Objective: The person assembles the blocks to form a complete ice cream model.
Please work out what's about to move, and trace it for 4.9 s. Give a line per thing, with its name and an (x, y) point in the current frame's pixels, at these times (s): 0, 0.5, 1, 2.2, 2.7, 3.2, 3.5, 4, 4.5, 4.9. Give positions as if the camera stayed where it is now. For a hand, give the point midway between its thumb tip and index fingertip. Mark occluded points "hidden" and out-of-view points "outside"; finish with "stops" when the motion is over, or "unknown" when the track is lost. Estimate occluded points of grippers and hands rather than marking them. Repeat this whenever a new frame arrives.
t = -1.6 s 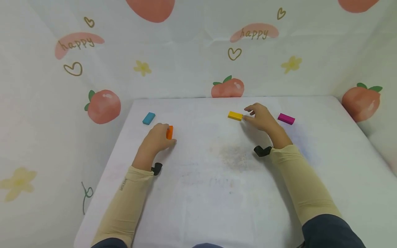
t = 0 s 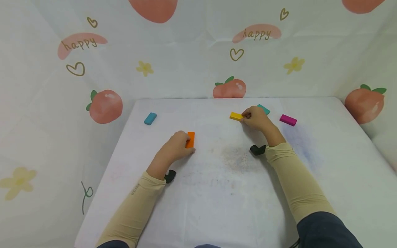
long orange block: (190, 140) (214, 150) (225, 157) stops
yellow block: (237, 117) (237, 117) (237, 116) (232, 123) (230, 127) (227, 130) (225, 134) (224, 140) stops
left hand: (189, 149) (212, 163) (225, 170) (223, 124) (225, 126) (222, 130) (220, 134) (218, 140) (218, 143) (218, 144)
right hand: (241, 117) (241, 117) (241, 117) (236, 124) (233, 127) (230, 131) (228, 135) (227, 141) (227, 144) (227, 145)

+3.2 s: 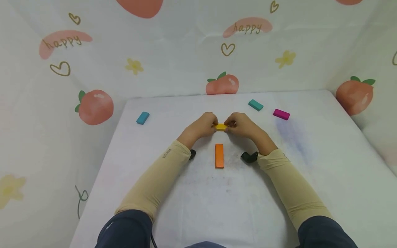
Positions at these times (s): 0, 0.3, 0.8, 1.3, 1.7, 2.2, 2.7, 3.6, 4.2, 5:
yellow block: (221, 127) (219, 131) (218, 137) (217, 140) stops
magenta block: (281, 114) (281, 114) (281, 114) (281, 114) (281, 114) (281, 114) (281, 114) (280, 115) (264, 117) (231, 128)
left hand: (216, 127) (213, 131) (211, 137) (211, 141) stops
right hand: (224, 128) (222, 132) (221, 138) (221, 141) (221, 142) (223, 143) (246, 119) (285, 116) (269, 119) (233, 129)

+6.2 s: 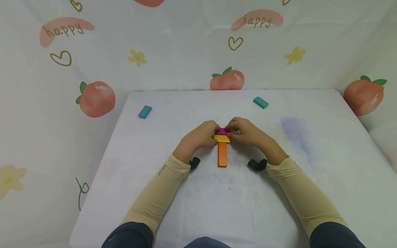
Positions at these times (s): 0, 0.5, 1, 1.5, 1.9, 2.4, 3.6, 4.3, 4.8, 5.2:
teal green block: (261, 103) (261, 103) (261, 103) (261, 103) (259, 102) (260, 102) (244, 109) (228, 118) (223, 123) (223, 124)
right hand: (225, 133) (225, 134) (231, 127) (262, 99) (262, 102) (266, 102) (249, 109) (233, 119) (226, 123) (226, 125)

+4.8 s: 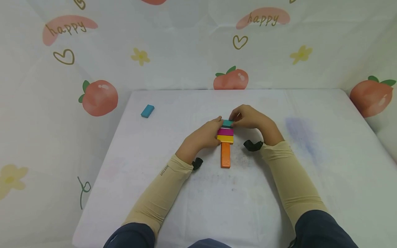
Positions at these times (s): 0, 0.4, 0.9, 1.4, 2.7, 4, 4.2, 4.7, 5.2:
left hand: (221, 131) (221, 132) (221, 133) (221, 134) (220, 139) (187, 106) (158, 98) (139, 107) (140, 110)
right hand: (230, 124) (230, 125) (231, 126) (230, 126) (229, 135) stops

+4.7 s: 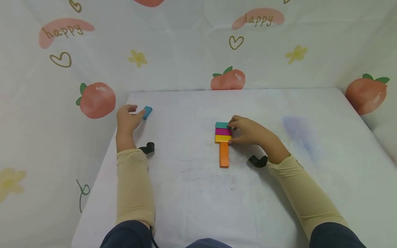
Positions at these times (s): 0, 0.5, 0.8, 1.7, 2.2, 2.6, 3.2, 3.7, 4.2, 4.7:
blue block: (146, 112) (146, 112) (146, 112) (149, 113) (160, 114) (176, 113) (199, 111) (215, 112) (223, 116) (224, 118)
left hand: (137, 108) (138, 112) (138, 112) (142, 116) (153, 118) (169, 117) (192, 113) (208, 114) (216, 115) (217, 117)

